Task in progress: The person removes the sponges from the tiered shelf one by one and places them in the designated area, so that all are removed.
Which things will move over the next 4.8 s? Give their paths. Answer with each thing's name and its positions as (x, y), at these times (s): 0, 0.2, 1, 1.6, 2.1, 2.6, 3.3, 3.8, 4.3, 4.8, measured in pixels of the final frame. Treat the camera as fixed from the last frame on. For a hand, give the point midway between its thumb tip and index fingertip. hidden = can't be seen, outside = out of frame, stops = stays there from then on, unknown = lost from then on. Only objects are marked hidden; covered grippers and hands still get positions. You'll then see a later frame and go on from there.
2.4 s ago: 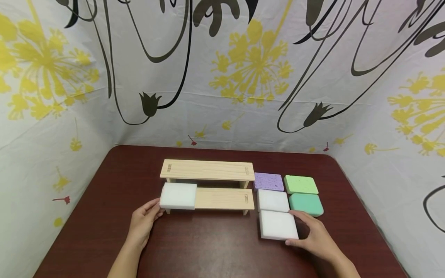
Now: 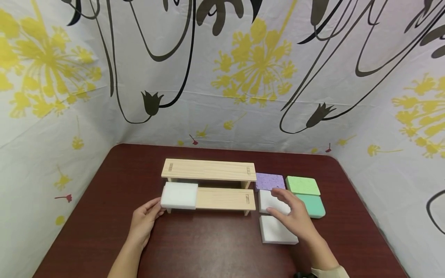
right hand: (273, 200) (270, 201) (252, 198) (241, 195) (232, 195) (224, 196) (215, 196) (211, 195) (207, 196) (203, 195)

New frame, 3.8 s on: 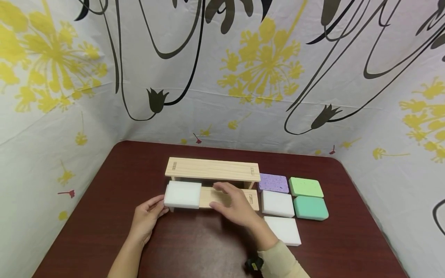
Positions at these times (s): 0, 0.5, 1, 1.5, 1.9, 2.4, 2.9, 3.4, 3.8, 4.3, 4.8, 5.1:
white rectangular sponge: (183, 195) (183, 195) (183, 195) (183, 195) (183, 195) (182, 195) (182, 195) (186, 197) (192, 197) (197, 196) (200, 197) (204, 200)
right hand: (215, 195) (211, 195) (207, 195) (204, 194) (202, 195) (199, 195) (198, 194) (202, 197) (207, 197) (212, 197) (215, 198) (219, 200)

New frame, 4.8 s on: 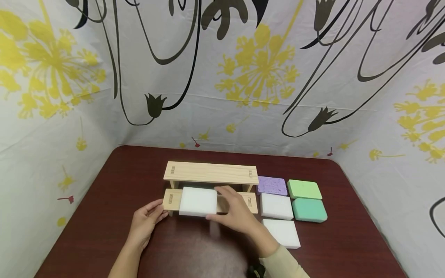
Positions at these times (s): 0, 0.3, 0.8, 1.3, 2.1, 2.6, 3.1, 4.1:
white rectangular sponge: (198, 201) (202, 203) (215, 205) (229, 205) (239, 207) (242, 209) (248, 211) (261, 216)
right hand: (214, 201) (218, 203) (230, 205) (244, 207) (253, 209) (257, 210) (263, 213) (277, 218)

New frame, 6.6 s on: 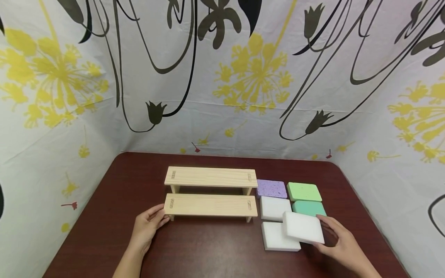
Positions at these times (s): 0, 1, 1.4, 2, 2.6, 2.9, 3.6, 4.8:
white rectangular sponge: (303, 228) (319, 234) (320, 238) (317, 240) stops
right hand: (317, 230) (335, 236) (335, 241) (334, 239) (326, 212) (311, 206) (253, 198) (242, 204)

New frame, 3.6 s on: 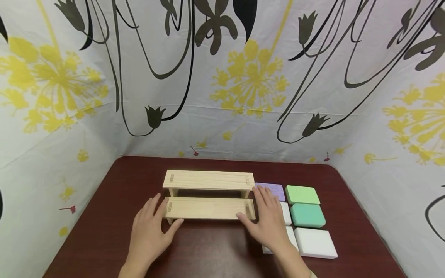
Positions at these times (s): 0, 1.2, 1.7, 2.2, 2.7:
left hand: (179, 208) (189, 215) unknown
right hand: (250, 200) (240, 206) stops

